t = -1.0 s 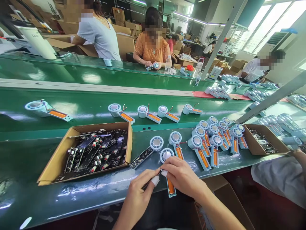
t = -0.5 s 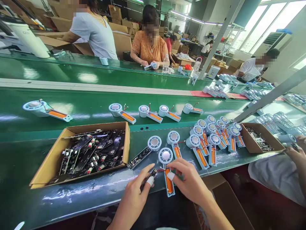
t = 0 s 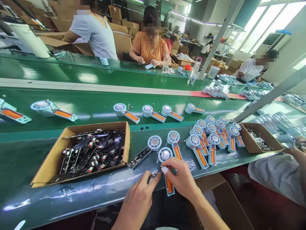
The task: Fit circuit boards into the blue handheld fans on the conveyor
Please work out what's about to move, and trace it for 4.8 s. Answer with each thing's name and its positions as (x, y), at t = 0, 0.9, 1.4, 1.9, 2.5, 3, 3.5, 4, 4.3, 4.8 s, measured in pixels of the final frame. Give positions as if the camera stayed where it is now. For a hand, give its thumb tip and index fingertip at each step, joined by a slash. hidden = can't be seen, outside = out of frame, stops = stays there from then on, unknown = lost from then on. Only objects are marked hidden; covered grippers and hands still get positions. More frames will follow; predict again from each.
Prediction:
blue handheld fan: (167, 169) (169, 166) (172, 159) (174, 171) (164, 168) (159, 163) (160, 170) (161, 166) stops
black circuit board: (152, 177) (157, 172) hidden hidden (183, 192) (180, 168) (164, 179) (171, 180) (174, 181) (170, 174)
left hand: (142, 185)/(161, 173) (155, 176)/(160, 171) unknown
right hand: (166, 168)/(161, 170) (163, 168)/(157, 169) (156, 169)/(155, 167) (168, 178)/(166, 174) (174, 173)/(174, 166) (179, 168)/(174, 162) (162, 178)/(169, 194) (166, 180)/(166, 169) (172, 181)/(169, 169) (175, 179)/(170, 163)

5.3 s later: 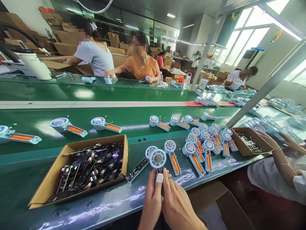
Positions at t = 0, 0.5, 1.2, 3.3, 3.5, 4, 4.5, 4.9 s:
blue handheld fan: (159, 169) (165, 169) (163, 162) (169, 109) stops
blue handheld fan: (144, 161) (147, 158) (147, 158) (162, 109) stops
black circuit board: (161, 179) (167, 178) (163, 169) (171, 113) stops
blue handheld fan: (15, 136) (15, 136) (15, 136) (89, 111) (126, 143) (151, 161) (153, 166) (153, 165)
blue handheld fan: (67, 127) (67, 127) (67, 127) (125, 106) (148, 135) (163, 154) stops
blue handheld fan: (105, 125) (105, 125) (105, 125) (136, 106) (160, 134) (175, 152) (175, 156) (175, 156)
left hand: (159, 176)/(157, 168) (153, 165)/(155, 153) (144, 163)/(147, 157) (95, 116)/(91, 116) (131, 145)/(117, 136) (154, 167)/(144, 159) (120, 150)/(121, 145) (118, 152)/(123, 154)
right hand: (167, 193)/(162, 169) (169, 185)/(166, 167) (150, 178)/(156, 166) (122, 116)/(126, 119) (148, 149)/(149, 148) (169, 168)/(168, 157) (164, 177)/(154, 170) (167, 190)/(157, 182)

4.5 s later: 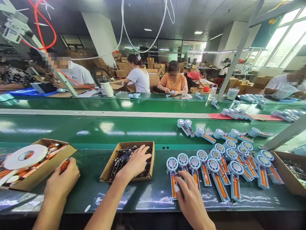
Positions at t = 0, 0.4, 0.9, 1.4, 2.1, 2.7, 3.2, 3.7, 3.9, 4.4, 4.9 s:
blue handheld fan: (173, 175) (173, 175) (173, 175) (174, 179) (171, 183) (172, 184) (172, 180) stops
black circuit board: hidden hidden (151, 179) (165, 177) (155, 187) (158, 187) (157, 185) (159, 186) (164, 185) (165, 189) (166, 190)
left hand: (149, 154)/(150, 150) (147, 156)/(150, 158) (145, 169)/(149, 169) (172, 174)/(175, 177) (159, 186)/(159, 182) (166, 183)/(166, 187) (165, 185)/(163, 189) (162, 187)/(160, 191) (168, 185)/(165, 198) (162, 194)/(167, 192) (159, 196)/(166, 197)
right hand: (182, 189)/(173, 179) (184, 203)/(175, 192) (177, 178)/(172, 176) (178, 184)/(174, 182) (168, 186)/(163, 188) (172, 188)/(164, 185) (167, 190)/(166, 192) (168, 190)/(169, 192) (172, 188)/(168, 190) stops

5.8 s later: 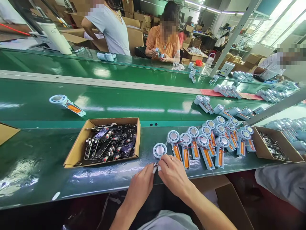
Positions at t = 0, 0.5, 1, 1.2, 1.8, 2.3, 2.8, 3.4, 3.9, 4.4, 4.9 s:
black circuit board: (155, 165) (153, 167) (154, 166) (152, 165) (152, 162) (150, 166) (150, 167) (148, 169) (147, 173) (149, 172) (144, 172)
left hand: (150, 171)/(156, 173) (150, 171)/(154, 176) (150, 171)/(154, 178) (150, 170)/(155, 169) (148, 171)/(154, 171) (152, 170)/(155, 171) (153, 167)/(154, 174) (155, 168)/(155, 173) (150, 172)/(151, 165) (149, 173)/(156, 165) (148, 170)/(154, 165)
right hand: (161, 164)/(160, 169) (162, 164)/(155, 163) (161, 165)/(156, 167) (167, 163)/(162, 157) (156, 158)/(155, 153) (159, 167)/(150, 156) (160, 167)/(151, 168) (158, 169)/(151, 169) (161, 163)/(154, 166) (161, 162)/(155, 164) (159, 166)/(153, 162)

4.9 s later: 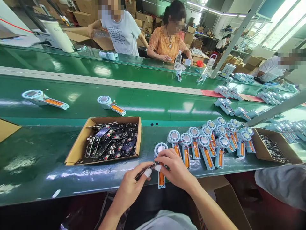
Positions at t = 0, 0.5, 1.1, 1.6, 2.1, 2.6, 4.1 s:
black circuit board: (145, 171) (146, 168) (147, 168) (146, 174) (148, 172) (147, 171) (173, 177)
left hand: (149, 170)/(154, 165) (142, 176)/(157, 164) (147, 171)/(152, 165) (149, 172)/(154, 167) (150, 170)/(156, 166) (151, 167)/(154, 163) (161, 168)/(159, 164)
right hand: (160, 166)/(154, 162) (160, 161)/(157, 160) (161, 165)/(152, 163) (160, 165)/(153, 167) (160, 161)/(153, 163) (161, 161)/(154, 161) (161, 167)/(162, 165)

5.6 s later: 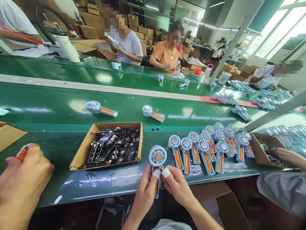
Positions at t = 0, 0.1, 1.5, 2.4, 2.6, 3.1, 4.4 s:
blue handheld fan: (157, 167) (155, 167) (158, 156) (165, 152) stops
blue handheld fan: (176, 150) (176, 150) (176, 150) (177, 151) (176, 150) (169, 162) (172, 161)
black circuit board: (162, 172) (161, 172) (158, 166) (161, 162) stops
black circuit board: hidden hidden hidden (109, 130) (147, 149) (150, 173) (161, 172)
left hand: (156, 170)/(157, 163) (154, 167)/(156, 162) (156, 163)/(160, 163) (116, 126)/(113, 121) (151, 151)/(150, 146) (157, 173)/(153, 165) (164, 169)/(164, 181)
right hand: (164, 169)/(166, 182) (163, 175)/(162, 175) (162, 178)/(158, 158) (182, 157)/(176, 151) (177, 155)/(172, 156) (173, 165)/(168, 166) (170, 166)/(169, 172)

